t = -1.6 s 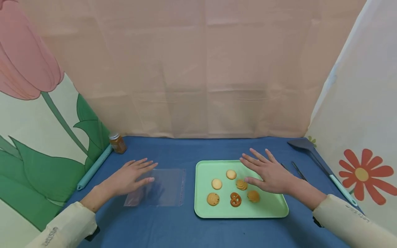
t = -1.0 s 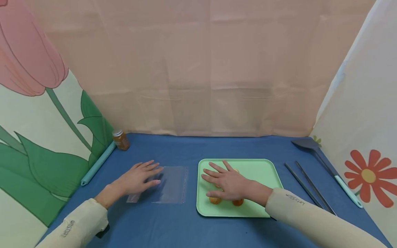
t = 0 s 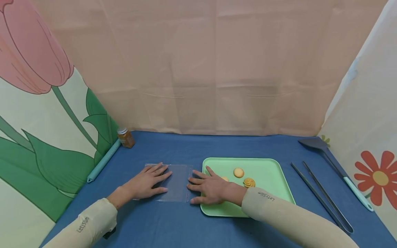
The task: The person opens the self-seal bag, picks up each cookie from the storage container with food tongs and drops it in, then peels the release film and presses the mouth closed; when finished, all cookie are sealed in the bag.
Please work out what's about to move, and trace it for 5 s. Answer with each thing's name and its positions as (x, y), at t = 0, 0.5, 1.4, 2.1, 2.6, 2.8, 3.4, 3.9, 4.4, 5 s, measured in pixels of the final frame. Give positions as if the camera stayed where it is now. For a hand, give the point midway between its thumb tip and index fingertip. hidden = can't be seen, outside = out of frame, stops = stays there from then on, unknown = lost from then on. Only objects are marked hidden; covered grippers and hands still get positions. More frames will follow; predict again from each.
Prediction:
clear plastic self-seal bag: (164, 183) (165, 182) (166, 179) (167, 177) stops
left hand: (167, 181) (166, 181) (161, 178) (160, 175) stops

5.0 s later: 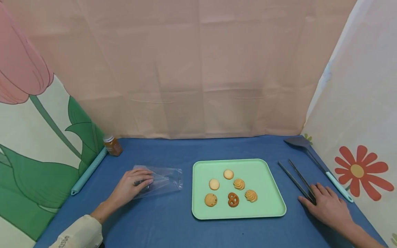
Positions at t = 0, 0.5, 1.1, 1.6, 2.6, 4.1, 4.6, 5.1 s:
metal food tongs: (304, 189) (304, 188) (302, 176) (277, 169) (249, 184) (245, 182) (245, 180) (229, 177)
plain pale round cookie: (214, 184) (214, 184) (214, 184) (214, 184) (214, 184) (214, 183) (212, 180) (196, 178)
right hand: (302, 192) (305, 192) (304, 182) (278, 174) (248, 187) (245, 188) (243, 186) (230, 183)

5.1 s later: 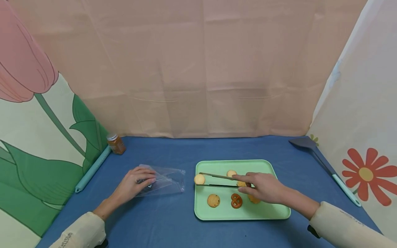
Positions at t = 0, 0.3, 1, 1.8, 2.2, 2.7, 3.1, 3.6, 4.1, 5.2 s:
metal food tongs: (233, 183) (224, 181) (213, 180) (197, 181) (192, 180) (187, 179) (185, 179) (184, 178) (191, 179) (245, 196)
plain pale round cookie: (199, 179) (190, 179) (180, 181) (164, 183) (160, 183) (156, 181) stops
right hand: (233, 184) (223, 182) (211, 181) (193, 182) (187, 182) (182, 181) (179, 180) (178, 181) (185, 180) (243, 197)

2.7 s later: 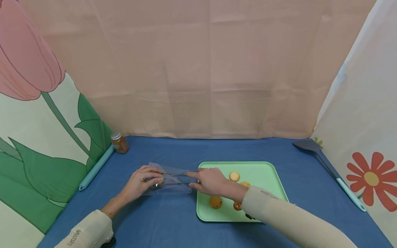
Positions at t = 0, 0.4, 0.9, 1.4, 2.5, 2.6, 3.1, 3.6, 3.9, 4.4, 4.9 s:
metal food tongs: (190, 180) (188, 179) (187, 179) (193, 179) (248, 198) (250, 200) (252, 206) (252, 205) (252, 205) (249, 200) (234, 188)
round chocolate chip cookie: (215, 202) (215, 202) (215, 202) (215, 202) (215, 202) (215, 202) (215, 202) (216, 201) (216, 201) (213, 194) (197, 183)
right hand: (185, 181) (181, 180) (180, 181) (188, 181) (246, 199) (248, 202) (251, 208) (251, 207) (251, 207) (248, 202) (233, 190)

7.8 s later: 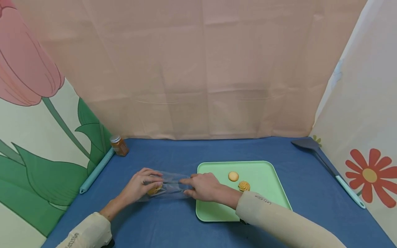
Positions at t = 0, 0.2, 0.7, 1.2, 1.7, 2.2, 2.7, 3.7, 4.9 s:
metal food tongs: (183, 187) (183, 187) (186, 184) (205, 182) (234, 186) (255, 184) (262, 181) stops
right hand: (179, 188) (179, 189) (182, 186) (202, 183) (233, 188) (254, 187) (261, 183) stops

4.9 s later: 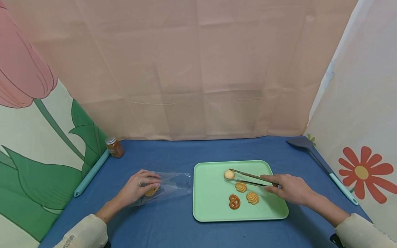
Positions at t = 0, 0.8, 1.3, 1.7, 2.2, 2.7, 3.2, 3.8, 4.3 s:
metal food tongs: (260, 182) (239, 181) (222, 182) (214, 185) (204, 186) (193, 188) (185, 189) (181, 189) (178, 190)
plain pale round cookie: (229, 175) (205, 177) (188, 180) (181, 186) (171, 187) (161, 191) (153, 193) (149, 193) (146, 194)
right hand: (259, 183) (238, 183) (221, 183) (213, 187) (201, 187) (190, 190) (181, 191) (176, 192) (173, 192)

